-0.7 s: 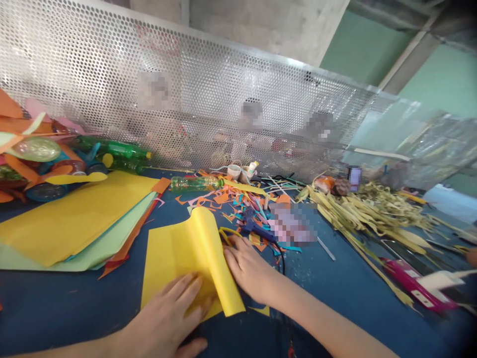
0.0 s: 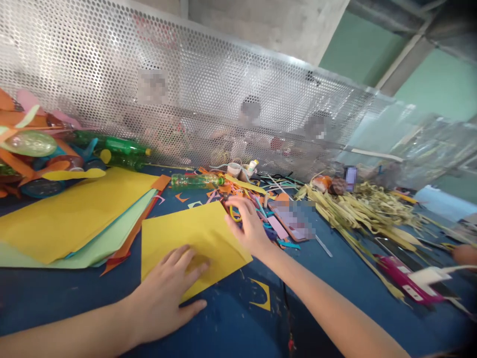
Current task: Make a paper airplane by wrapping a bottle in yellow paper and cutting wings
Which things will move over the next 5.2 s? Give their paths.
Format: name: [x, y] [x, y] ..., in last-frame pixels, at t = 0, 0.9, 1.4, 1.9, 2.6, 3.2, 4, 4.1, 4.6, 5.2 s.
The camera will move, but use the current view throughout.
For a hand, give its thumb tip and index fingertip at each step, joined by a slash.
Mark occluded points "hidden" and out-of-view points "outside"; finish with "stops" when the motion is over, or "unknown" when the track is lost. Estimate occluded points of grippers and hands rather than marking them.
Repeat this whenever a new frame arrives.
yellow paper sheet: [194, 246] [201, 234] stops
left hand: [201, 297]/[210, 265] [174, 262]/[173, 264] [172, 254]/[159, 249] [172, 246]/[170, 244] [171, 247]/[170, 239] [202, 307]/[217, 263] [204, 303]/[213, 260] [205, 300]/[214, 260] [207, 299]/[213, 262] [204, 302]/[191, 272]
right hand: [228, 218]/[226, 207] [237, 254]/[235, 249] [242, 240]/[244, 234] [242, 246]/[243, 245] [241, 247]/[243, 249] [241, 247]/[243, 249] [241, 245]/[243, 249] [240, 245]/[245, 249] [224, 271]/[212, 258] [228, 266]/[220, 261]

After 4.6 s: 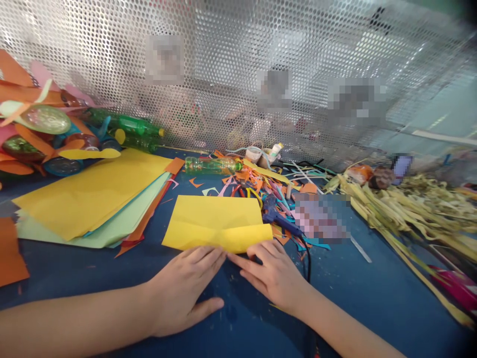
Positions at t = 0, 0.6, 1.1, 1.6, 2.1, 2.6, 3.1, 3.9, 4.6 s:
left hand: [223, 301]/[229, 258] [218, 301]/[205, 265] [209, 283]/[175, 264] [198, 299]/[203, 251] [198, 304]/[201, 252] [199, 296]/[179, 253] [197, 290]/[167, 255] [192, 297]/[178, 252] [217, 302]/[223, 259]
right hand: [242, 271]/[228, 254] [247, 265]/[237, 257] [263, 257]/[256, 260] [264, 253]/[259, 254] [235, 271]/[221, 254] [263, 254]/[265, 270] [273, 251]/[278, 271] [254, 260]/[244, 257] [242, 272]/[227, 255]

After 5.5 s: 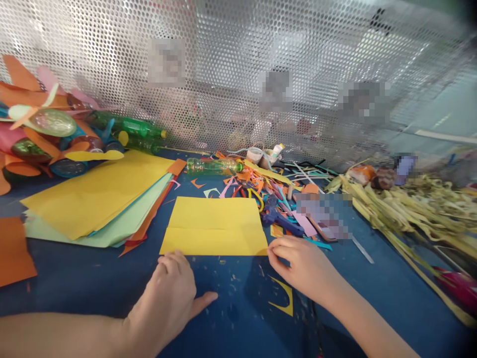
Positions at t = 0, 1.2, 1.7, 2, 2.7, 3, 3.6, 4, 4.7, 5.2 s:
yellow paper sheet: [215, 227] [212, 254] [209, 263] [212, 269] [239, 211] [242, 209] [228, 206] [220, 194] [208, 177] [200, 172]
red and yellow handled scissors: [252, 195] [252, 195] [252, 195] [252, 195] hidden hidden hidden hidden [249, 200] [263, 193]
left hand: [207, 287]/[177, 256] [192, 177]/[197, 174] [191, 186]/[199, 177] [217, 203]/[227, 199] [202, 188]/[215, 192] [208, 193]/[215, 195] [209, 198]/[215, 199] [202, 188]/[205, 186] [191, 181]/[194, 179] [187, 178]/[190, 174]
right hand: [271, 251]/[271, 263] [222, 274]/[214, 244] [227, 297]/[212, 275] [225, 291]/[211, 277] [270, 180]/[272, 182] [269, 178]/[269, 181] [268, 179]/[270, 180] [251, 189]/[249, 191] [246, 200]/[243, 196] [258, 201]/[262, 204]

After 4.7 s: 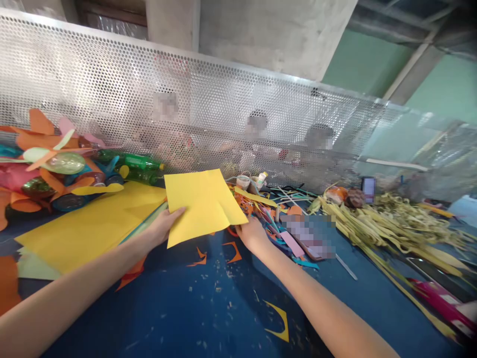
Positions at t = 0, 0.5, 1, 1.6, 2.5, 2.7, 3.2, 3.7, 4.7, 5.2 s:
yellow paper sheet: [203, 205] [196, 200] [192, 196] [197, 201] [200, 205] [201, 205] [206, 205] [204, 204] [172, 181] [213, 231]
red and yellow handled scissors: [240, 225] [251, 217] [265, 220] [275, 215] [285, 192] [277, 203] [268, 204] [245, 205] [256, 212] [264, 218]
left hand: [188, 210]/[190, 207] [185, 207]/[187, 203] [183, 205]/[185, 202] [185, 207]/[187, 204] [186, 209]/[187, 206] [186, 208]/[187, 205] [190, 207]/[188, 206] [189, 203]/[188, 204] [177, 201]/[180, 197] [199, 217]/[197, 221]
right hand: [237, 225]/[235, 221] [247, 225]/[250, 227] [260, 217]/[261, 230] [272, 212]/[269, 231] [285, 200]/[282, 193] [270, 208]/[275, 208] [263, 203]/[263, 216] [246, 214]/[248, 207] unknown

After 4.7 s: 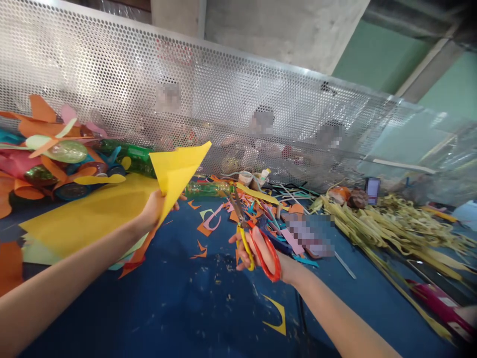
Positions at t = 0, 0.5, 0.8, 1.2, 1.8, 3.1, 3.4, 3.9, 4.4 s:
yellow paper sheet: [176, 174] [216, 225] [221, 224] [222, 224] [210, 200] [194, 183] stops
red and yellow handled scissors: [259, 208] [268, 215] [265, 216] [274, 215] [265, 213] [244, 235] stops
left hand: [180, 194]/[184, 190] [201, 211]/[200, 214] [206, 213]/[204, 214] [204, 210]/[208, 211] [195, 200]/[198, 198] [184, 187]/[182, 183] stops

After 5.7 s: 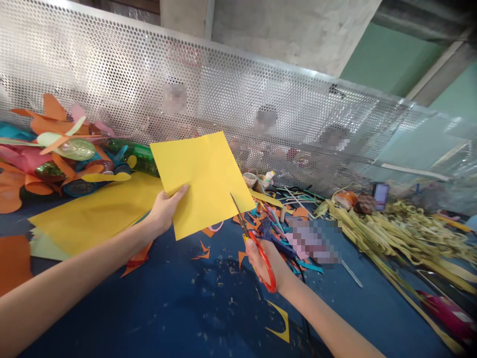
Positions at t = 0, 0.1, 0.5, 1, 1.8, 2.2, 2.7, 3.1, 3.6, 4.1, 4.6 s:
yellow paper sheet: [200, 182] [200, 182] [204, 184] [211, 190] [213, 191] [213, 190] [213, 190] [213, 196] [217, 201] [218, 205] [217, 206]
left hand: [190, 188]/[189, 184] [190, 187]/[189, 184] [193, 190]/[193, 186] [198, 194]/[198, 192] [200, 196]/[200, 195] [200, 195]/[200, 195] [200, 194]/[199, 193] [203, 198]/[201, 199] [206, 202]/[205, 200] [205, 201]/[205, 201] [209, 204]/[207, 202]
right hand: [242, 240]/[256, 259] [242, 240]/[255, 258] [245, 239]/[247, 265] [249, 236]/[247, 257] [251, 236]/[251, 256] [250, 235]/[253, 256] [250, 236]/[259, 260] [255, 229]/[249, 259] [256, 231]/[246, 254] [253, 232]/[243, 254] [264, 223]/[244, 261]

